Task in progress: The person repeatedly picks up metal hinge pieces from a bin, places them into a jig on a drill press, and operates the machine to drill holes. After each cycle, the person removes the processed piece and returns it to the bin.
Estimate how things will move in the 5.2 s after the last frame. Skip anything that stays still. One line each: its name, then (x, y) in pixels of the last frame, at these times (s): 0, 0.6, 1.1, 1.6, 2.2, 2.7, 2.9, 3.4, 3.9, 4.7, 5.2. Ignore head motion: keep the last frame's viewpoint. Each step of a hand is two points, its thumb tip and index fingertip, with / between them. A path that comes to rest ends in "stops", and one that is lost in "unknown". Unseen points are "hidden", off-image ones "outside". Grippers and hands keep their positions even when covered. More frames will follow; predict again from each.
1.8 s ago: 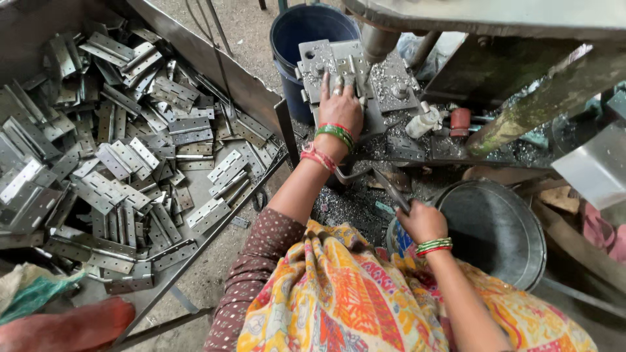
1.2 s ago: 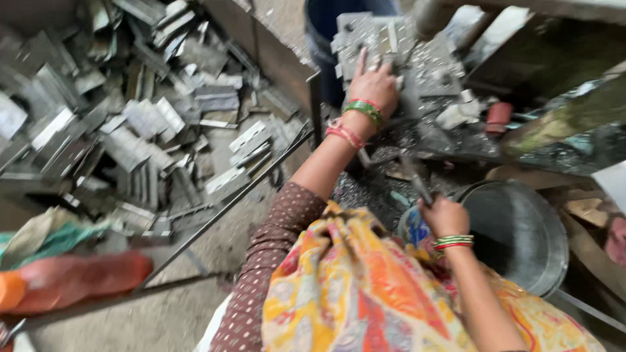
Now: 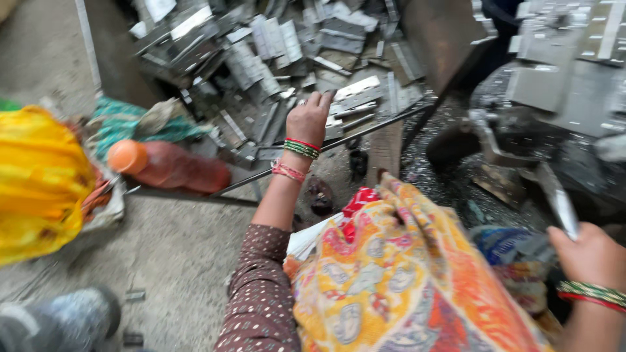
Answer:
metal drill press lever handle: (558, 200) (548, 211) (543, 205) (526, 204) (528, 205) (527, 204) (533, 204) (537, 207) (547, 210) (549, 210) (538, 205)
steel butt hinge: (606, 34) (606, 34) (606, 34) (606, 34) (606, 34) (606, 18) (615, 0) hidden hidden hidden hidden
steel butt hinge: (303, 100) (555, 98) (562, 96) (567, 87) (563, 85) (560, 78) (573, 52) (583, 37) (582, 67) (556, 74) (571, 86)
left hand: (321, 108)/(329, 94) (533, 138)/(550, 98) (572, 131)/(554, 101) (551, 122)/(553, 94) (568, 114)/(553, 88) (562, 96)/(549, 97) (563, 84)/(550, 84) (571, 84)/(550, 77) (560, 128)/(541, 125) (567, 122)/(555, 84) (562, 123)/(547, 111)
right hand: (553, 234)/(573, 246) (549, 239)/(561, 244) (548, 233)/(557, 237) (524, 232)/(533, 238) (524, 231)/(533, 237) (529, 228)/(539, 234) (528, 230)/(539, 236) (531, 231)/(542, 237) (545, 235)/(557, 241) (551, 235)/(561, 242) (534, 230)/(543, 237)

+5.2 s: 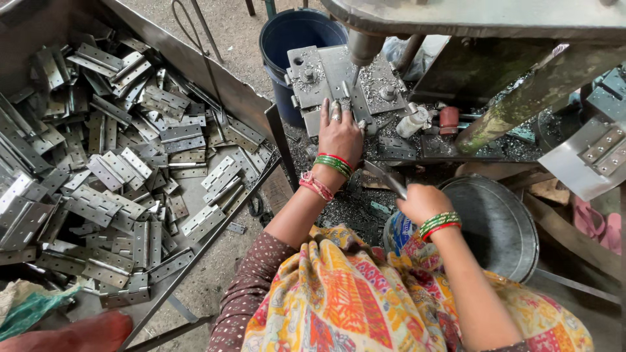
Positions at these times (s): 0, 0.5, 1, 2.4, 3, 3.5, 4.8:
metal drill press lever handle: (391, 183) (390, 180) (389, 181) (384, 198) (389, 183) (385, 194) (411, 171)
steel butt hinge: (348, 102) (347, 101) (347, 102) (341, 94) (338, 71) (338, 77) hidden
left hand: (358, 126)/(348, 122) (356, 127)/(346, 120) (352, 131)/(346, 121) (351, 120)/(341, 115) (349, 107)/(341, 106) (343, 110)/(340, 109) (165, 232)/(151, 226)
right hand: (399, 203)/(409, 203) (395, 201)/(406, 200) (396, 201)/(405, 201) (386, 212)/(395, 210) (391, 205)/(403, 204) (389, 205)/(400, 205) (418, 194)/(438, 201)

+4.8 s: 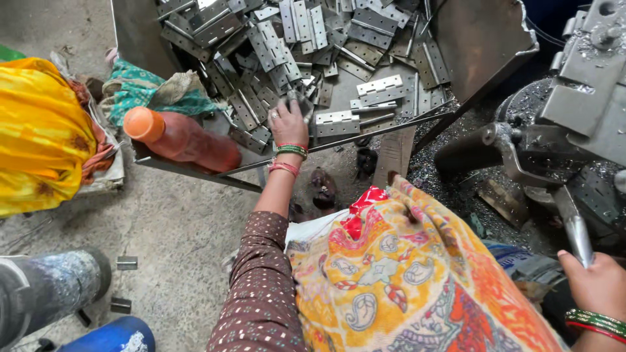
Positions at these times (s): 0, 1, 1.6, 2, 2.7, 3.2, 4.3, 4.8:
metal drill press lever handle: (573, 225) (554, 233) (548, 227) (548, 225) (547, 225) (555, 224) stops
steel butt hinge: (296, 106) outside (625, 111) (618, 110) (624, 78) outside (618, 115) (591, 138)
left hand: (298, 113)/(292, 99) (585, 156)/(578, 117) (584, 144)/(584, 121) (588, 139)/(571, 128) (600, 115)/(582, 103) (599, 105)/(582, 104) (620, 157)/outside (591, 177)/(580, 138)
right hand: (560, 253)/(575, 275) (547, 258)/(557, 266) (535, 254)/(543, 263) (543, 252)/(548, 258) (535, 250)/(545, 257) (544, 250)/(553, 257) (554, 254)/(563, 261) (557, 256)/(564, 259)

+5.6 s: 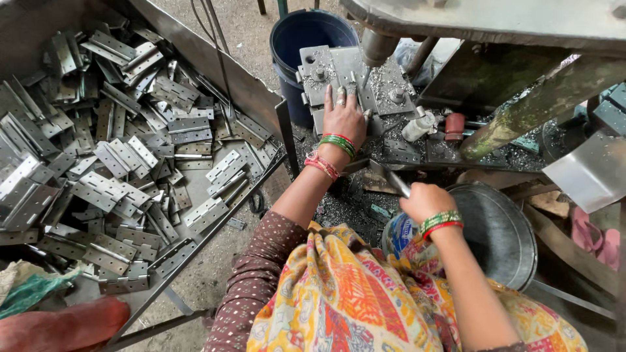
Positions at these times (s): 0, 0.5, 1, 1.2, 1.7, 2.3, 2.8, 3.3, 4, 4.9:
metal drill press lever handle: (396, 182) (398, 181) (398, 185) (397, 191) (415, 170) (417, 171) (405, 190) (399, 188) (398, 184) (393, 195)
steel butt hinge: (354, 92) (349, 81) (348, 71) (349, 65) (352, 73) (352, 73) (352, 73) (352, 73) (346, 70) hidden
steel butt hinge: (98, 189) (98, 189) (98, 189) (98, 189) (98, 189) (105, 189) (298, 113) (358, 121) (352, 109) (348, 88)
left hand: (361, 115)/(353, 105) (357, 106)/(348, 105) (361, 108)/(352, 109) (365, 103)/(359, 100) (216, 178)/(203, 168) (124, 196)/(108, 195) (309, 141)/(306, 133) (371, 143)/(358, 133) (362, 125)/(350, 112) (357, 118)/(351, 119)
right hand: (404, 203)/(413, 205) (406, 202)/(415, 202) (405, 204)/(415, 204) (402, 209)/(416, 211) (425, 195)/(445, 197) (426, 195)/(443, 200) (414, 208)/(425, 209) (411, 208)/(419, 206) (404, 206)/(416, 204) (398, 213)/(411, 215)

